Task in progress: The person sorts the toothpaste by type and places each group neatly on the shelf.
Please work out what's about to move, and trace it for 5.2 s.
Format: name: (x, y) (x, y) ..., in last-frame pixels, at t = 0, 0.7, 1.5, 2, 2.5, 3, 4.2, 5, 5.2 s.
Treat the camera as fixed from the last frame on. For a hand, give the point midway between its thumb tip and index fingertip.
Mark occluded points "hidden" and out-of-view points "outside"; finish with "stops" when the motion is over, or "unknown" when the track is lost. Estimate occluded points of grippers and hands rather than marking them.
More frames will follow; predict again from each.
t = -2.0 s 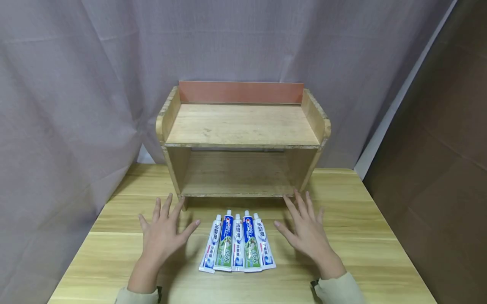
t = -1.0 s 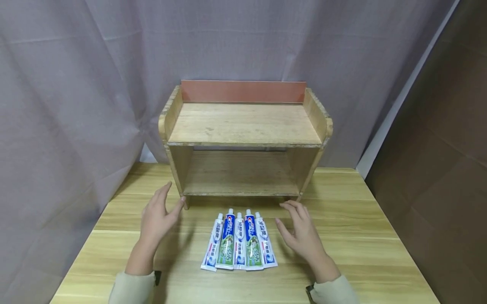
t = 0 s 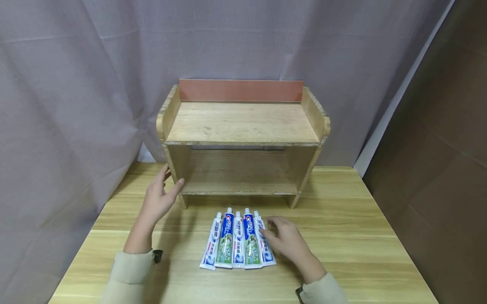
right hand: (272, 224) (270, 232) (269, 235) (269, 236) (271, 235) (272, 235) (274, 231) (275, 228) (275, 227)

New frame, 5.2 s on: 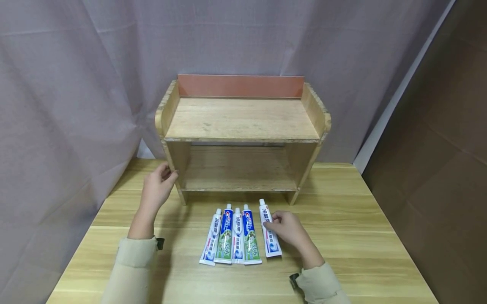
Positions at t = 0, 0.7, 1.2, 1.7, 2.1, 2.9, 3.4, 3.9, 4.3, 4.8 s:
white toothpaste tube: (269, 230) (269, 227) (269, 224) (269, 221) (269, 220) (270, 217) (269, 213) (271, 211) (272, 205) (274, 196)
right hand: (275, 223) (276, 220) (276, 218) (276, 216) (275, 214) (276, 211) (275, 208) (277, 204) (278, 201) (279, 192)

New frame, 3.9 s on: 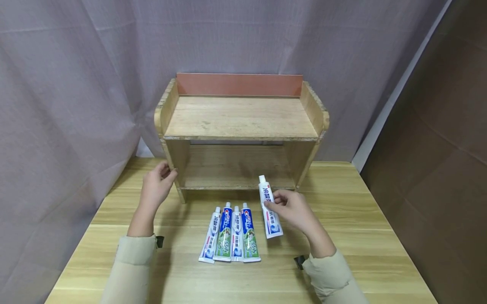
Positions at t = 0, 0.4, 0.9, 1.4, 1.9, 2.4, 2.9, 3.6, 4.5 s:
white toothpaste tube: (269, 209) (271, 203) (272, 195) (274, 188) (275, 180) (275, 173) (276, 166) (277, 157) (278, 141)
right hand: (275, 202) (277, 199) (278, 190) (280, 183) (281, 175) (281, 168) (283, 161) (283, 152) (284, 135)

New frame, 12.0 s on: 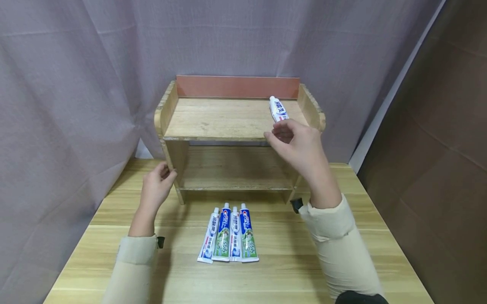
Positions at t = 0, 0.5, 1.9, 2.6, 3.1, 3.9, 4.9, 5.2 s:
right hand: (278, 133) (270, 151) (253, 186) (250, 200) (253, 209) (255, 223) (256, 228) (256, 229)

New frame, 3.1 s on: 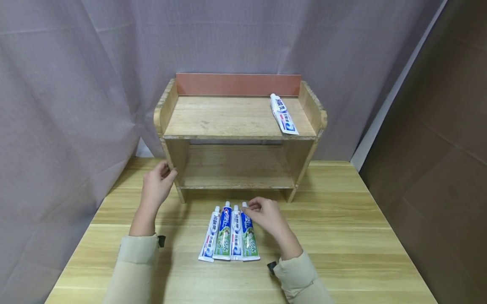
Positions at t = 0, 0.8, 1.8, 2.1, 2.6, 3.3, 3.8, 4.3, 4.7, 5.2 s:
blue and green toothpaste tube: (248, 233) (248, 233) (248, 233) (248, 233) (248, 233) (250, 231) (251, 230) (252, 230) (252, 227) (253, 224)
right hand: (254, 208) (256, 222) (257, 227) (257, 228) (258, 228) (260, 226) (259, 225) (259, 225) (260, 223) (263, 219)

